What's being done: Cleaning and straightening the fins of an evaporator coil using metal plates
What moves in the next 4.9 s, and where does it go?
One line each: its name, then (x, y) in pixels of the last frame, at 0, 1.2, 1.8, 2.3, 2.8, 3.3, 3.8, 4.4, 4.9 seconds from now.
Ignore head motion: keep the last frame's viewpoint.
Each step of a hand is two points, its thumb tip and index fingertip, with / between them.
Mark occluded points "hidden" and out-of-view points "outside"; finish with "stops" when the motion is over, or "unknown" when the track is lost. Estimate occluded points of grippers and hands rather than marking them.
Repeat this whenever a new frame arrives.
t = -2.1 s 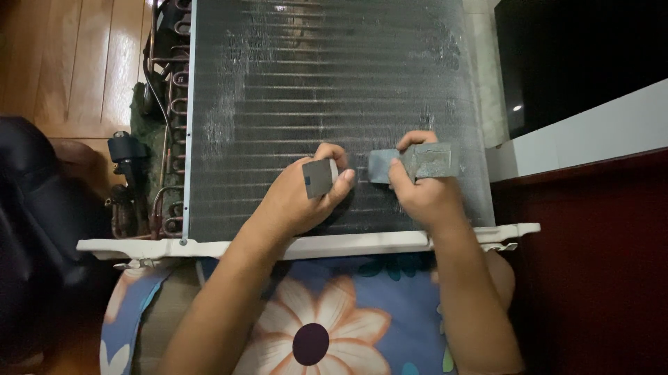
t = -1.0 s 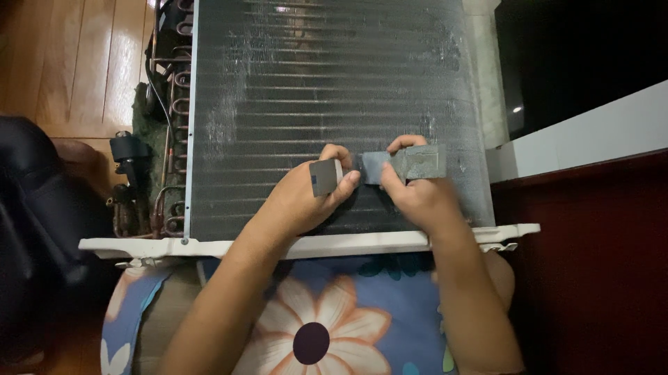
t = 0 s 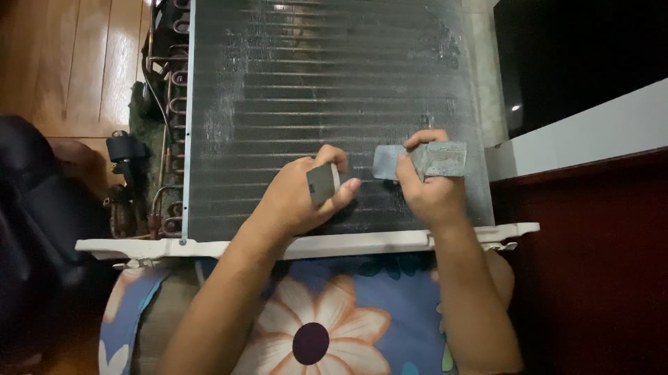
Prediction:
dark metal plate with white band: (326, 183) (336, 183) (333, 180) (334, 178) (332, 176) (333, 174) (337, 174) (334, 208) (331, 182)
light gray metal plate: (420, 161) (406, 173) (404, 170) (403, 166) (404, 167) (404, 166) (406, 173) (408, 185) (409, 171)
left hand: (357, 185)/(341, 169) (359, 191)/(346, 176) (357, 188)/(346, 176) (353, 183)/(346, 174) (352, 179)/(347, 170) (359, 176)/(349, 169) (359, 175)/(349, 171) (353, 220)/(356, 199) (345, 187)/(354, 171)
right hand: (404, 159)/(408, 151) (399, 154)/(394, 168) (403, 149)/(392, 159) (410, 146)/(398, 152) (404, 144)/(390, 158) (406, 142)/(386, 158) (391, 165)/(380, 170) (394, 193)/(392, 171) (392, 179)/(389, 164)

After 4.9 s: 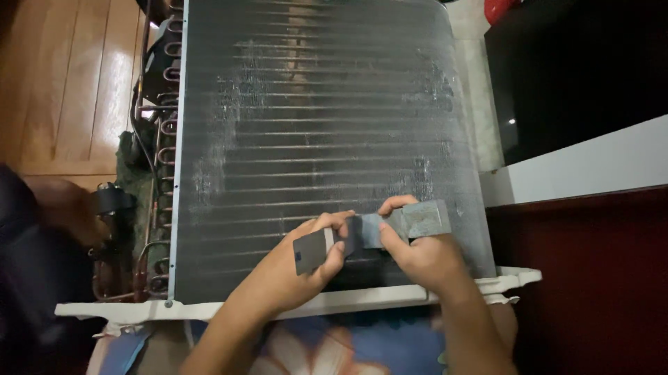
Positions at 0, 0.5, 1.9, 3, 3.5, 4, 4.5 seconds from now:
dark metal plate with white band: (324, 244) (325, 246) (235, 256) (263, 246) (260, 243) (271, 237) (291, 233)
light gray metal plate: (404, 224) (401, 223) (461, 225) (450, 237) (447, 227) (385, 216) (405, 204)
left hand: (338, 250)/(348, 231) (342, 255)/(351, 244) (224, 244)/(230, 257) (260, 218)/(263, 237) (260, 216)/(261, 234) (276, 211)/(298, 218) (323, 236)/(312, 224)
right hand: (387, 232)/(383, 216) (375, 236)/(375, 227) (483, 208)/(455, 217) (460, 221)/(432, 233) (449, 216)/(424, 222) (370, 217)/(369, 205) (387, 198)/(397, 193)

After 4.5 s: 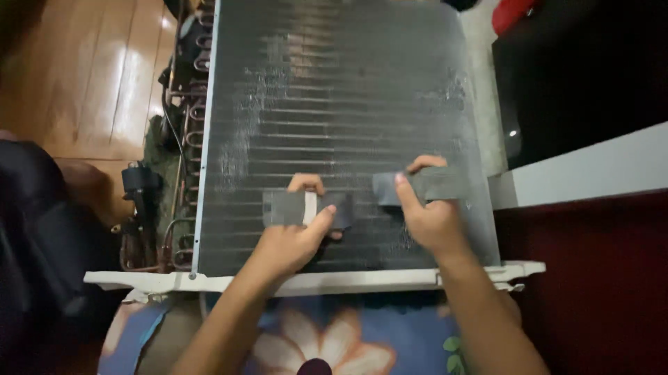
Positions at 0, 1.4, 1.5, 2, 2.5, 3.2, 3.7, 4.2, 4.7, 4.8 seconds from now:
dark metal plate with white band: (308, 209) (336, 214) (334, 213) (337, 213) (336, 212) (337, 208) (343, 204) (341, 207) (342, 211) (342, 213)
light gray metal plate: (417, 186) (410, 198) (409, 197) (409, 202) (411, 202) (410, 202) (412, 203) (409, 205) (411, 211) (412, 212)
left hand: (338, 213)/(328, 201) (360, 225)/(350, 208) (357, 221)/(348, 205) (356, 221)/(349, 203) (354, 218)/(350, 203) (356, 216)/(352, 199) (358, 215)/(354, 199) (362, 221)/(354, 201) stops
right hand: (400, 181)/(410, 176) (396, 200)/(393, 186) (396, 200)/(393, 185) (392, 202)/(388, 188) (397, 203)/(395, 197) (396, 205)/(392, 199) (399, 204)/(388, 201) (390, 214)/(387, 207) (389, 218)/(386, 210) (390, 220)/(385, 212)

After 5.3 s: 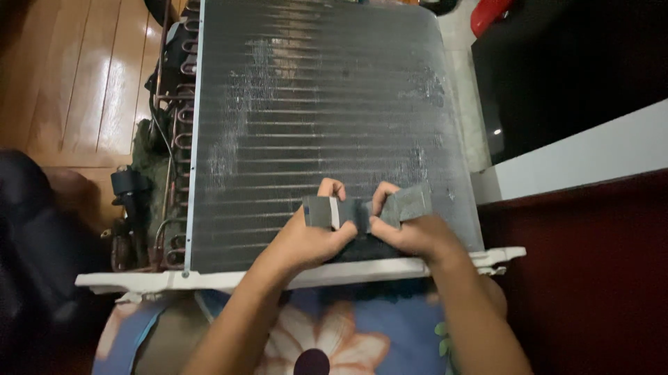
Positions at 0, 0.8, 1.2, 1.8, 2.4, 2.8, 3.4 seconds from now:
light gray metal plate: (397, 207) (422, 199) (416, 203) (402, 186) (409, 198) (404, 195) (403, 198)
left hand: (350, 225)/(344, 201) (345, 222)/(339, 200) (359, 221)/(352, 198) (356, 223)/(342, 201) (352, 205)/(340, 196) (349, 208)/(344, 196) (341, 211)/(342, 199)
right hand: (367, 223)/(379, 218) (392, 201)/(393, 194) (387, 207)/(392, 191) (375, 195)/(378, 182) (400, 183)/(395, 192) (397, 180)/(390, 191) (404, 177)/(389, 193)

